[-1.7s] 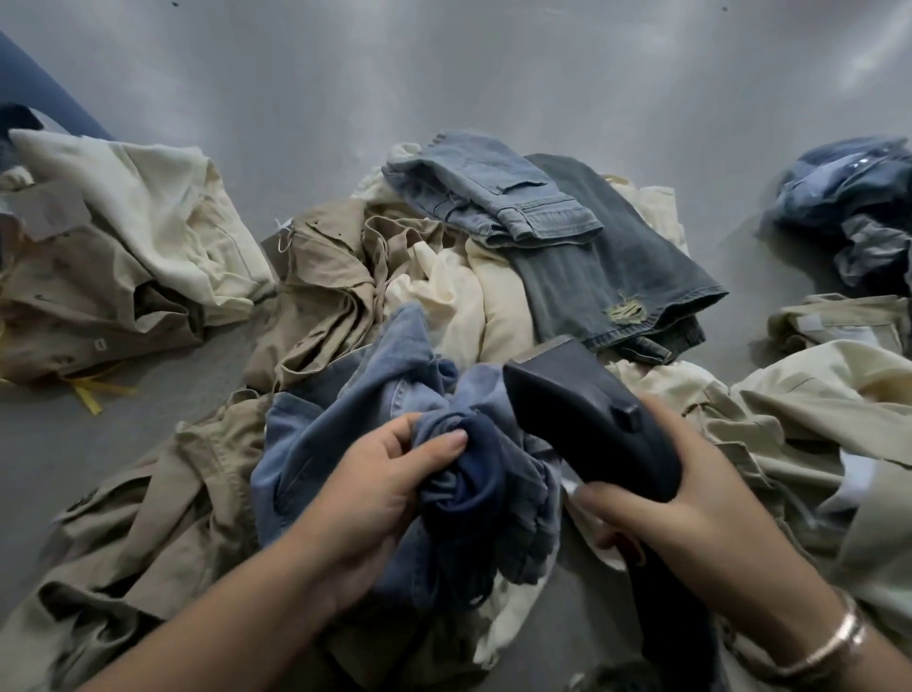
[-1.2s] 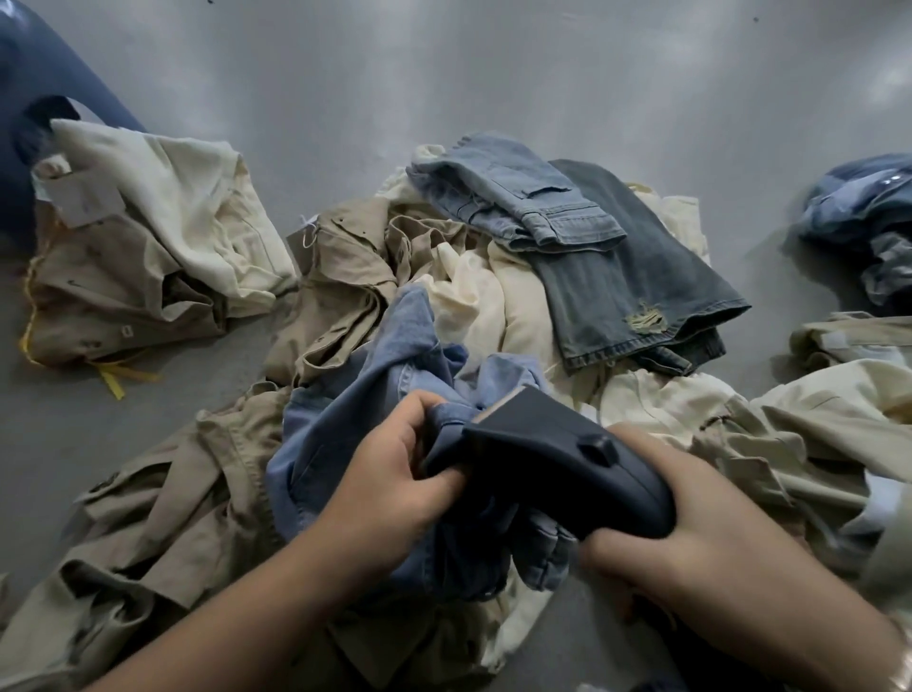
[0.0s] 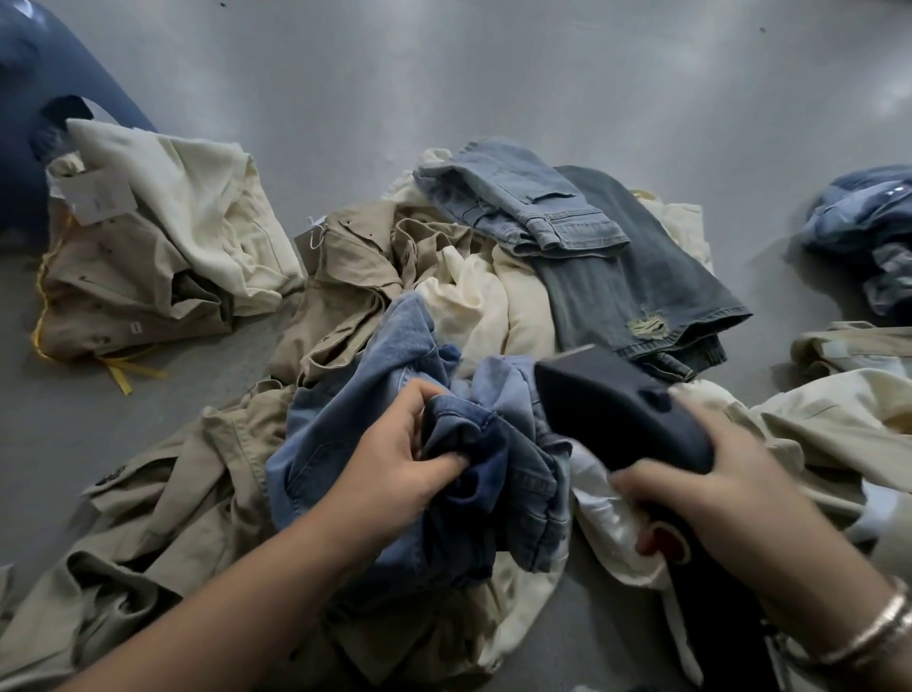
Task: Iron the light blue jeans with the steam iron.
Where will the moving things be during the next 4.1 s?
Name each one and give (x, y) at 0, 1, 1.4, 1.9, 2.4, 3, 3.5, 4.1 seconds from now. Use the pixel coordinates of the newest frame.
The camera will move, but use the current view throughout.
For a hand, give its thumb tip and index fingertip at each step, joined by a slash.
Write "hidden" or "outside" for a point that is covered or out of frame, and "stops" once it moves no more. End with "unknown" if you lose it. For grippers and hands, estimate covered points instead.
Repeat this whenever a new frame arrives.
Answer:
light blue jeans: (442, 435) (486, 468) (512, 478) (488, 503) (499, 493) (460, 491) (468, 476) (463, 494)
black steam iron with hose: (648, 449) (628, 399) (648, 411) (626, 410) (616, 397) (622, 504) (662, 490) (622, 507)
left hand: (476, 458)/(465, 419) (539, 465)/(572, 462) (526, 434)/(563, 434) (535, 474)/(557, 461) (541, 438)/(597, 443) (480, 459)/(502, 409) (480, 498)/(517, 434) (467, 493)/(519, 427)
right hand: (594, 493)/(602, 424) (579, 445)/(605, 381) (600, 478)/(619, 392) (569, 449)/(602, 378) (562, 438)/(597, 377) (649, 508)/(576, 443) (633, 418)/(602, 449) (577, 471)/(564, 482)

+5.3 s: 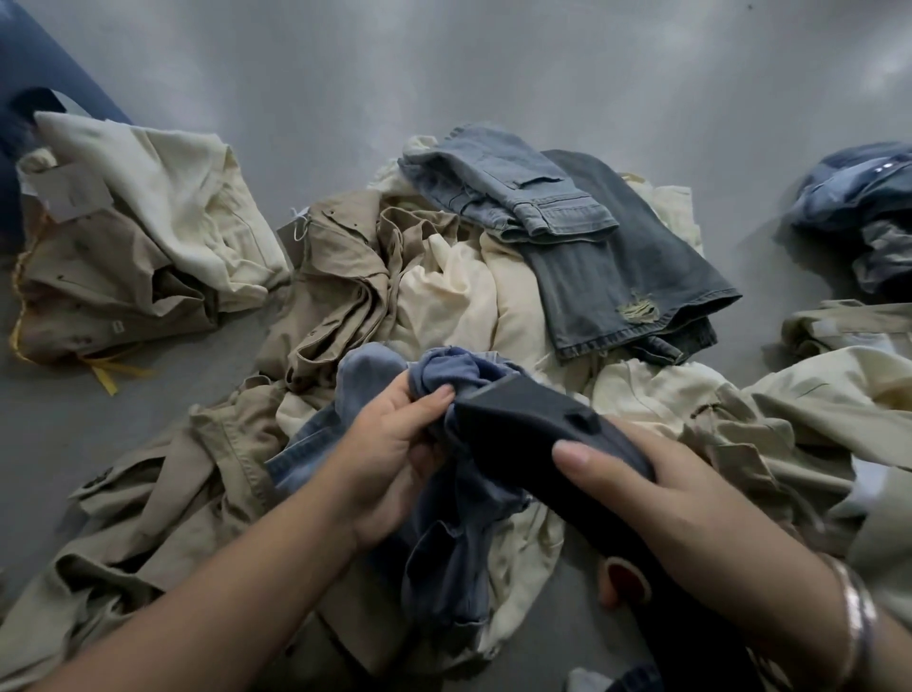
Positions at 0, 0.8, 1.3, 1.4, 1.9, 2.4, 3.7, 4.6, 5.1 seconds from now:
light blue jeans: (449, 485) (461, 474) (450, 454) (448, 451) (428, 432) (382, 423) (426, 416) (454, 383) (429, 398)
black steam iron with hose: (577, 478) (546, 409) (547, 406) (580, 407) (659, 418) (596, 403) (516, 351) (571, 309) (588, 347)
left hand: (451, 387)/(469, 361) (425, 359)/(446, 357) (419, 349)/(442, 343) (412, 344)/(430, 341) (384, 326)/(393, 319) (504, 490)/(473, 406) (366, 420)/(362, 366) (424, 352)/(432, 325) (339, 345)/(355, 329)
right hand: (524, 435)/(521, 437) (508, 407)/(517, 403) (532, 412)/(515, 405) (570, 392)/(549, 388) (642, 395)/(623, 374) (555, 407)/(569, 383) (496, 380)/(496, 338) (548, 330)/(543, 284) (571, 360)/(567, 327)

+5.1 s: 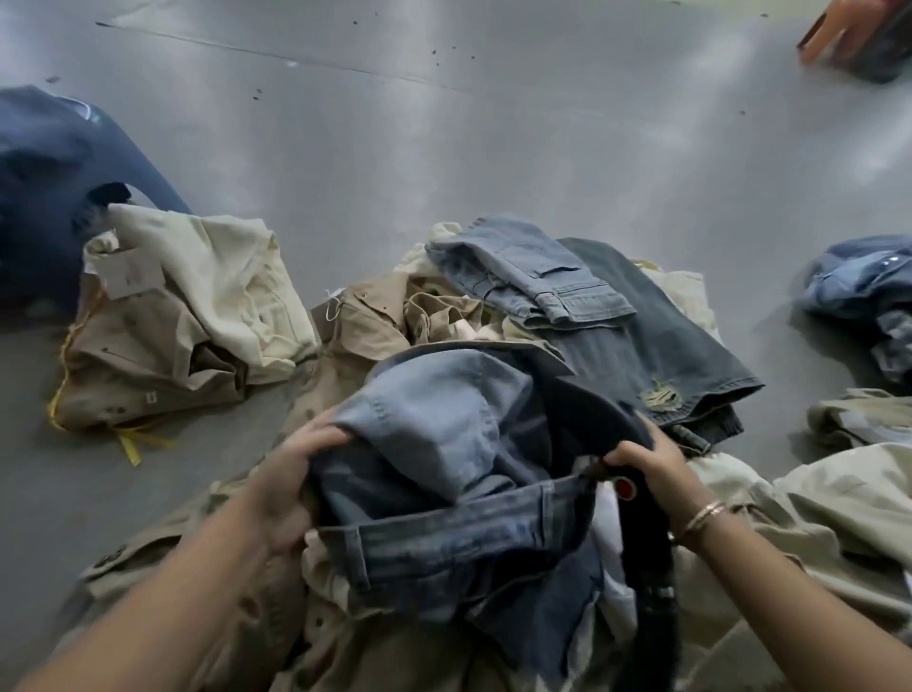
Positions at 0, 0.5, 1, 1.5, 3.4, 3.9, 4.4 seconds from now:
light blue jeans: (456, 492) (464, 459) (471, 517) (469, 542) outside outside (688, 643)
black steam iron with hose: (616, 442) (570, 463) (600, 520) (589, 538) outside (893, 628) outside
left hand: (371, 437)/(385, 419) (501, 521)/(505, 475) (537, 643)/(568, 622) outside/(574, 684) (454, 550)/(554, 628) (489, 464)/(509, 496) (667, 629)/(668, 596)
right hand: (599, 456)/(593, 420) (557, 489)/(545, 448) (587, 535)/(580, 503) (564, 564)/(567, 541) unknown

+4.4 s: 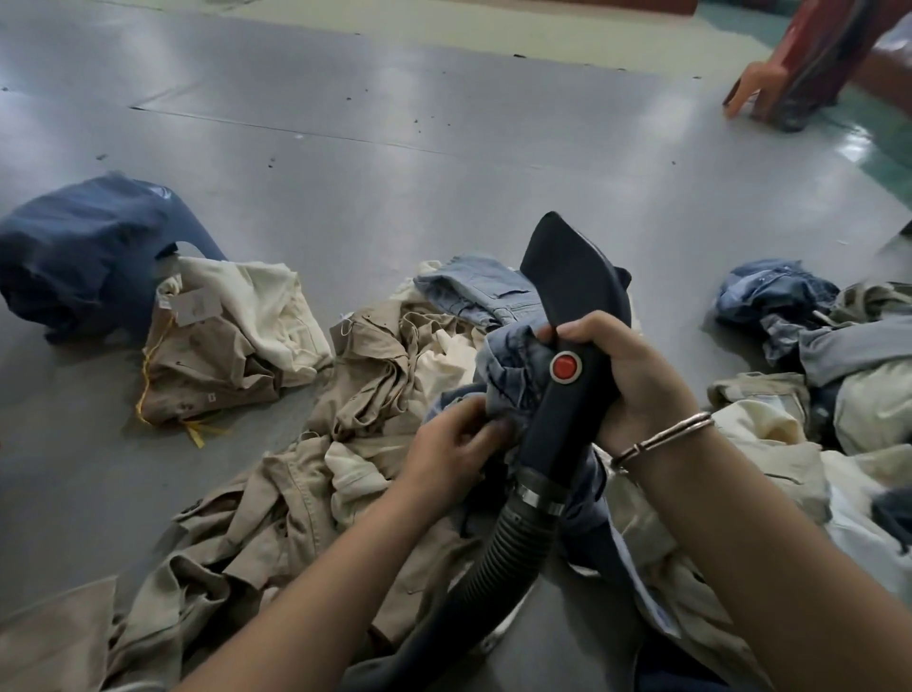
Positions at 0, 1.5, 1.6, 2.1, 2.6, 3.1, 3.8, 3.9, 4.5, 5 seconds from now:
light blue jeans: (506, 407) (502, 481) (478, 471) (475, 473) (490, 486) (484, 480) (493, 488) (497, 488) (505, 493) (502, 494)
black steam iron with hose: (577, 321) (606, 395) (607, 439) (568, 493) (568, 496) (582, 485) (589, 502) (595, 486) (628, 458) (602, 479)
left hand: (510, 419)/(512, 408) (458, 390)/(473, 377) (439, 380)/(452, 368) (464, 402)/(482, 402) (480, 406)/(494, 406) (463, 402)/(477, 395) (492, 434)/(509, 401) (494, 436)/(512, 405) (491, 452)/(513, 421) (481, 457)/(510, 416)
right hand: (551, 333)/(539, 326) (564, 407)/(575, 363) (586, 443)/(583, 417) (585, 470)/(543, 473) (591, 473)/(552, 489) (600, 443)/(556, 478) (609, 456)/(569, 481) (612, 427)/(580, 462) (634, 397)/(605, 435) (605, 421)/(580, 435)

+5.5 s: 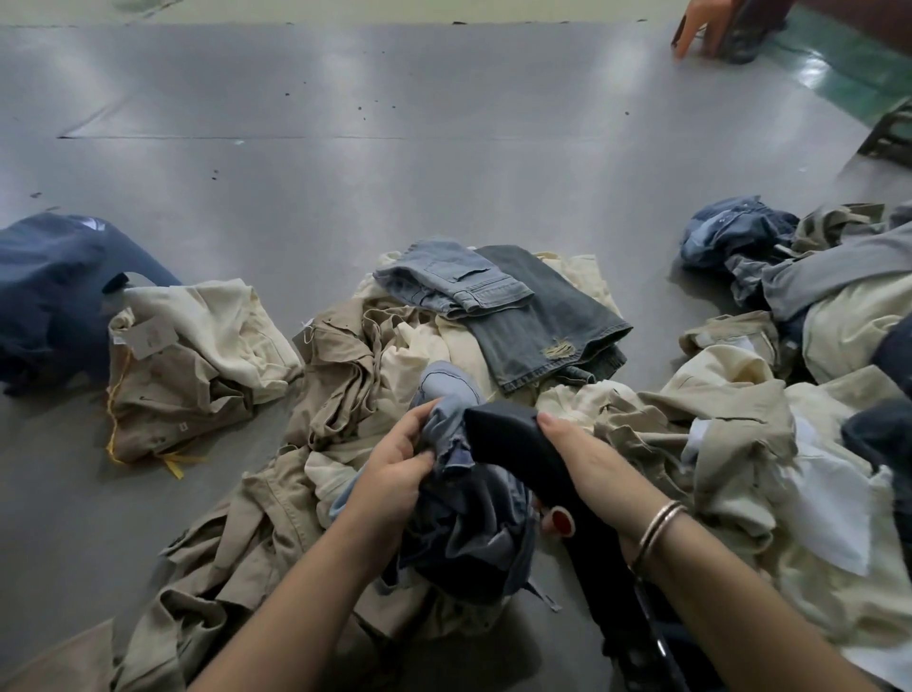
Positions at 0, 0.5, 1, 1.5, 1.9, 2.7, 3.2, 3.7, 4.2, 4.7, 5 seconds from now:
light blue jeans: (456, 499) (461, 510) (453, 500) (416, 484) (412, 479) (436, 481) (482, 488) (431, 523) (454, 515) (465, 536) (464, 533)
black steam iron with hose: (539, 464) (536, 489) (553, 462) (548, 471) (569, 459) (563, 422) (559, 404) (541, 485) (583, 422) (586, 434) (558, 424)
left hand: (443, 458)/(460, 409) (447, 454)/(464, 406) (409, 442)/(441, 397) (358, 412)/(386, 389) (343, 406)/(370, 383) (370, 410)/(394, 393) (480, 417)/(476, 443) (439, 419)/(448, 449) (419, 407)/(416, 433) (416, 403)/(439, 437) (420, 390)/(456, 420)
right hand: (541, 416)/(517, 426) (525, 429)/(518, 480) (549, 404)/(527, 445) (537, 409)/(522, 465) (563, 407)/(535, 474) (595, 389)/(520, 417) (597, 375)/(513, 410) (532, 429)/(516, 515) (587, 375)/(557, 446) (583, 364)/(538, 458) (569, 381)/(513, 432)

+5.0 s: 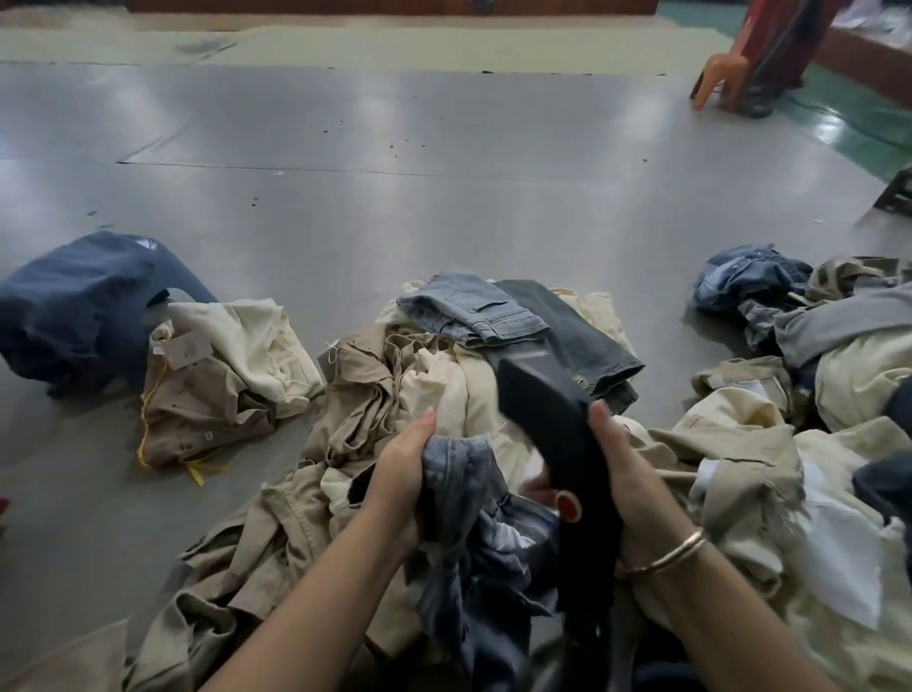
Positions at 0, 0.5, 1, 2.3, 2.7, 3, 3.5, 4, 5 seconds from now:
light blue jeans: (477, 549) (477, 495) (478, 455) (451, 514) (459, 521) (457, 520) (428, 502) (397, 486) (368, 514)
black steam iron with hose: (570, 449) (616, 401) (614, 371) (531, 466) (540, 496) (569, 494) (609, 445) (541, 449) (503, 445)
left hand: (443, 412)/(474, 442) (417, 424)/(442, 403) (445, 560)/(443, 514) (400, 413)/(466, 408) (394, 409)/(456, 407) (409, 402)/(454, 394) (413, 393)/(429, 387) (338, 470)/(295, 429) (362, 493)/(356, 476)
right hand: (581, 409)/(528, 455) (660, 363)/(582, 378) (686, 333)/(577, 344) (541, 415)/(517, 482) (543, 442)/(514, 506) (581, 444)/(541, 509) (591, 420)/(581, 429) (502, 481)/(541, 428) (476, 468)/(492, 452)

